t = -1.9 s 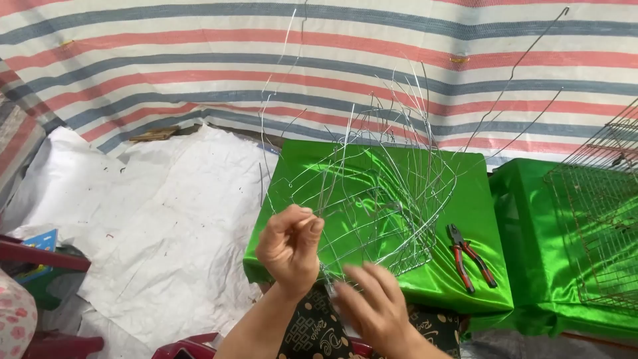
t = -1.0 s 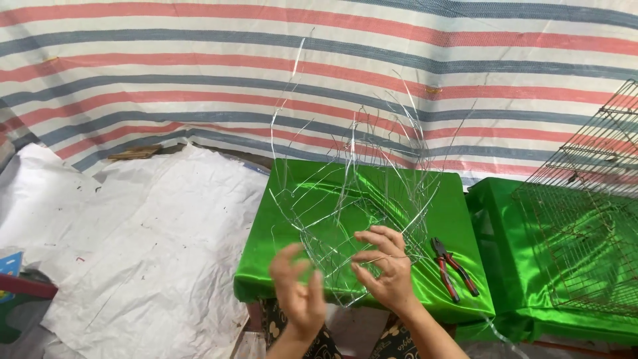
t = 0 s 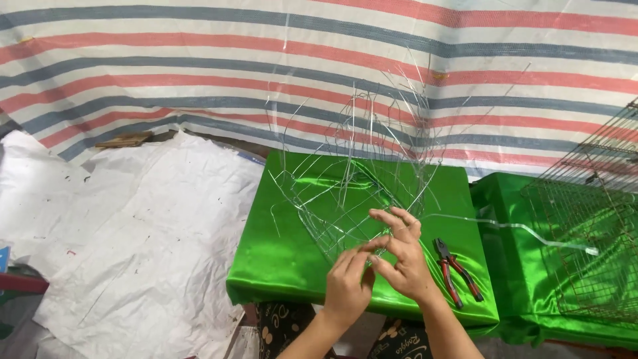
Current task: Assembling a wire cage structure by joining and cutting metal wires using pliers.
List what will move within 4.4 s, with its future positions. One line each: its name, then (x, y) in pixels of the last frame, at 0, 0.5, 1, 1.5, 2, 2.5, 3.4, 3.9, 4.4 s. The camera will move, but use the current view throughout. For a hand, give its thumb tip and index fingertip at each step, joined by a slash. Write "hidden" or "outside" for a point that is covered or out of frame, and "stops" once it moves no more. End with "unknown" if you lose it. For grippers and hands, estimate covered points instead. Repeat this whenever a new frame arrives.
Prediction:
unfinished silver wire cage: (354, 184) (365, 186) stops
red and black pliers: (452, 265) (447, 261) (448, 265) (458, 270) (435, 301) (427, 291) (424, 285) (428, 270) (429, 278)
left hand: (373, 264)/(372, 252) (380, 255)/(386, 248) (383, 255)/(388, 247) (385, 255)/(391, 248) (389, 259)/(394, 257) (394, 262)/(398, 260) (391, 261)/(396, 261) (396, 256)/(401, 246) (395, 258)/(404, 252)
right hand: (369, 255)/(364, 249) (438, 275)/(450, 274) (443, 283)/(451, 285) (456, 282)/(459, 288) (431, 331)/(440, 331) (429, 329)/(418, 314) (431, 316)/(431, 317) (432, 283)/(426, 275) (432, 295)/(429, 289)

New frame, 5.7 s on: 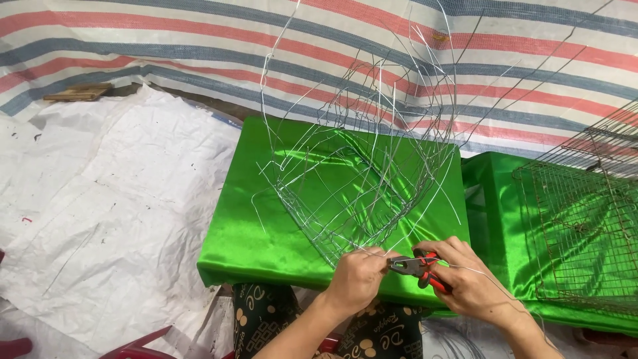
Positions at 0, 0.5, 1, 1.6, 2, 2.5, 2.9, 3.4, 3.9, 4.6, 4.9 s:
unfinished silver wire cage: (357, 175) (358, 174) (357, 175) (358, 175) (357, 173) (357, 173) (356, 173) (351, 180) (354, 184) (364, 185) (366, 185)
red and black pliers: (422, 268) (423, 266) (422, 278) (421, 273) (421, 265) (424, 263) (422, 261) (408, 305) (388, 290) (383, 283) (381, 281)
left hand: (385, 259)/(388, 271) (393, 259)/(382, 277) (389, 255)/(400, 255) (383, 253)/(399, 253) (388, 253)/(397, 256) (391, 256)/(383, 273) (389, 254)/(385, 267) (378, 249)/(390, 237) (391, 258)/(380, 272) (396, 271)/(385, 269) (390, 269)/(394, 240)
right hand: (430, 280)/(429, 278) (430, 267)/(446, 276) (427, 309)/(413, 296) (431, 288)/(424, 279) (433, 267)/(438, 268) (428, 268)/(446, 270) (434, 278)/(424, 270) (401, 346)/(390, 340) (397, 331)/(388, 318) (372, 309)/(376, 305) (366, 312)/(373, 309)

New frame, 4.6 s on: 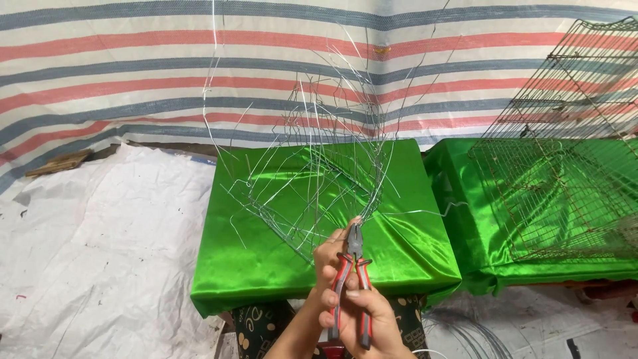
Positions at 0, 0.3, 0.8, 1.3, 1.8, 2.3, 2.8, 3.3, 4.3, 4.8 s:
red and black pliers: (353, 267) (352, 266) (345, 278) (344, 273) (363, 270) (354, 258) (354, 257) (404, 246) (395, 249) (395, 249)
left hand: (363, 254)/(358, 258) (355, 253)/(361, 230) (400, 226)/(400, 196) (348, 198)/(354, 215) (346, 193)/(354, 206) (355, 201)/(365, 212) (375, 208)/(387, 198) (372, 312)/(385, 293) (284, 263)/(279, 251) (313, 248)/(302, 235)
right hand: (346, 293)/(349, 289) (344, 298)/(349, 293) (337, 308)/(343, 305) (336, 308)/(342, 299) (353, 300)/(344, 275) (352, 274)/(354, 262) (353, 273)/(358, 263) (398, 268)/(404, 253) (380, 218)/(376, 206) (383, 144)/(378, 136)

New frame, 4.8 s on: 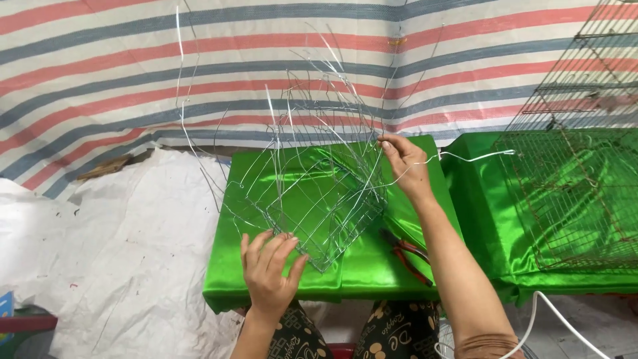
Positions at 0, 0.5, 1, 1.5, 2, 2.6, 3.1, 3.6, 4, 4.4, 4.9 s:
unfinished silver wire cage: (317, 189) (310, 180) (302, 176) (315, 179) (303, 187) (317, 163) (314, 180) (310, 182) (308, 182) (312, 183) (319, 183)
left hand: (307, 255)/(295, 242) (299, 226)/(265, 215) (277, 221)/(251, 214) (292, 225)/(267, 210) (292, 249)/(282, 234) (293, 258)/(294, 252) (296, 242)/(293, 230) (307, 230)/(308, 215) (299, 233)/(306, 219) (299, 228)/(294, 210) (291, 223)/(303, 215)
right hand: (383, 146)/(378, 138) (379, 136)/(373, 130) (372, 148)/(368, 132) (391, 180)/(412, 157) (309, 247)/(325, 227) (368, 154)/(373, 155) (347, 199)/(355, 202) (333, 234)/(336, 230) stops

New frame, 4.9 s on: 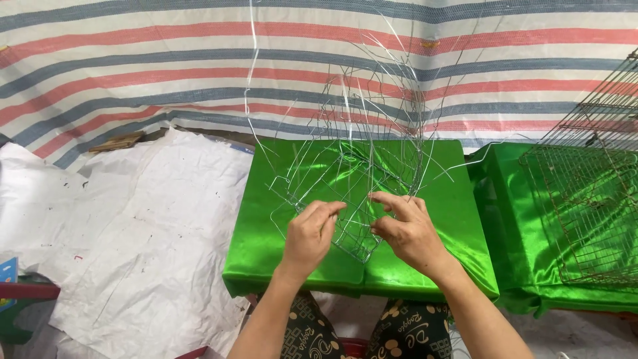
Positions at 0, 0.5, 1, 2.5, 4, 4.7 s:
unfinished silver wire cage: (357, 177) (360, 176) (358, 176) (354, 163) stops
left hand: (330, 215)/(343, 208) (335, 222)/(348, 203) (359, 220)/(354, 198) (351, 235)/(348, 203) (368, 231)/(363, 221) (360, 227)/(356, 223)
right hand: (370, 228)/(375, 226) (363, 227)/(366, 225) (370, 221)/(370, 224) (387, 235)/(379, 229) (366, 233)/(361, 228) (390, 221)/(391, 205)

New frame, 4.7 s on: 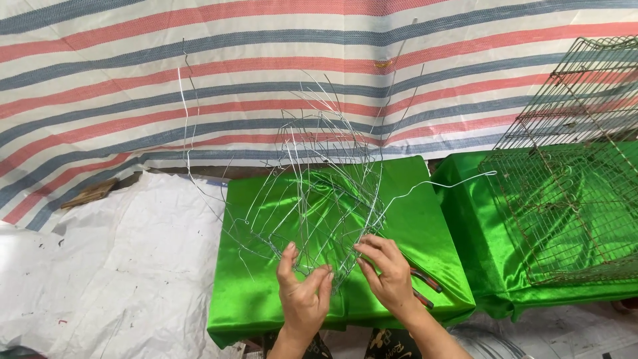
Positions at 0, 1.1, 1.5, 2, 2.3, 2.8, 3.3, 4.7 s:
left hand: (330, 272)/(326, 268) (337, 273)/(324, 267) (299, 279)/(294, 273) (343, 274)/(331, 257) (336, 265)/(329, 266) (338, 268)/(330, 265) (339, 276)/(333, 260) (334, 268)/(327, 266)
right hand: (359, 260)/(357, 245) (334, 262)/(321, 259) (337, 256)/(322, 255) (336, 260)/(323, 252) (344, 263)/(333, 258) (400, 209)/(402, 205) (334, 222)/(328, 215) (349, 229)/(350, 217)

